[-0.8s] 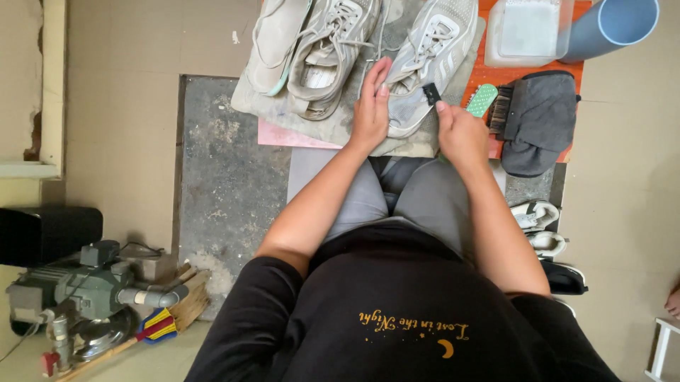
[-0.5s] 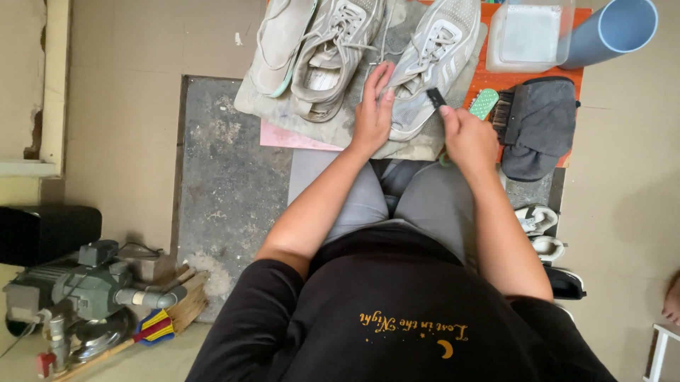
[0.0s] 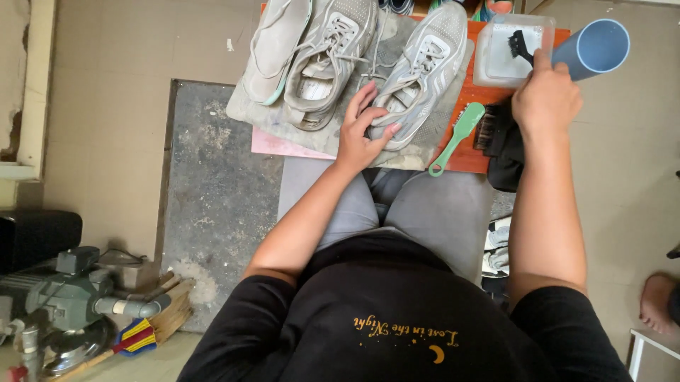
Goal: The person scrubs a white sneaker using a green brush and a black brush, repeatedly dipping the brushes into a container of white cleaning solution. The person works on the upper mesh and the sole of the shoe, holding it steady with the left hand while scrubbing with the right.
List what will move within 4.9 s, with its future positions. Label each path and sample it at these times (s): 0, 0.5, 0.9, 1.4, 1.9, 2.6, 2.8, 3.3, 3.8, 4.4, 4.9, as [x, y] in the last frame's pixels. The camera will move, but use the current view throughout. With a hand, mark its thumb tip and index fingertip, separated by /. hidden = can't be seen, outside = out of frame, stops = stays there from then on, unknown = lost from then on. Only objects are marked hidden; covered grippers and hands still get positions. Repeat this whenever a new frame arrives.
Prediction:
small black brush: [528, 56] [520, 54] [529, 62] [430, 117] [400, 127] [415, 113] [396, 122] [405, 118] [417, 114] [423, 125] [408, 141]
left hand: [397, 125]/[388, 115] [379, 116]/[374, 109] [373, 115]/[373, 115] [373, 115]/[378, 114] [368, 114]/[380, 115] [367, 108]/[371, 117] [366, 107]/[374, 115] [369, 108]/[377, 115] [367, 108]/[376, 114] [372, 111]/[378, 116] [379, 118]/[376, 121]
right hand: [536, 77]/[537, 55] [532, 68]/[528, 53] [536, 80]/[536, 69] [432, 115]/[446, 121] [392, 126]/[406, 127] [414, 110]/[429, 114] [395, 120]/[409, 122] [403, 114]/[417, 119] [416, 112]/[431, 119] [418, 121]/[435, 136] [410, 145]/[423, 164]

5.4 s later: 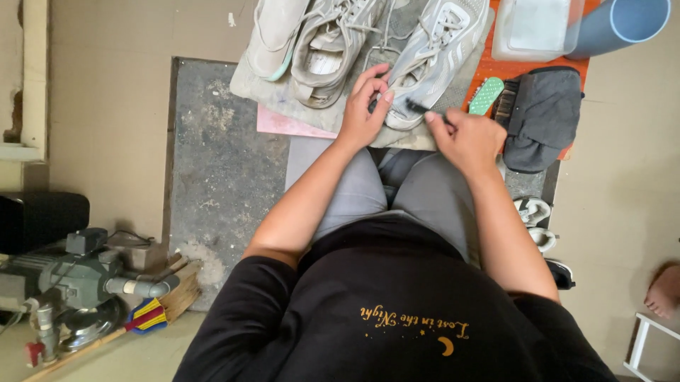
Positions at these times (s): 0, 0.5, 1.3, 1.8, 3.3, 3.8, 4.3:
small black brush: [432, 114] [436, 102] [451, 90] [444, 92] [439, 93] [467, 70] [424, 101]
left hand: [389, 94]/[388, 97] [389, 94]/[387, 97] [389, 94]/[385, 97] [408, 104]/[386, 98] [384, 90]/[368, 97] [384, 93]/[370, 99] [383, 96]/[368, 101]
right hand: [431, 115]/[454, 137] [436, 102]/[458, 127] [453, 93]/[472, 114] [447, 93]/[460, 112] [449, 102]/[460, 102] [476, 74]/[484, 94] [431, 102]/[447, 117]

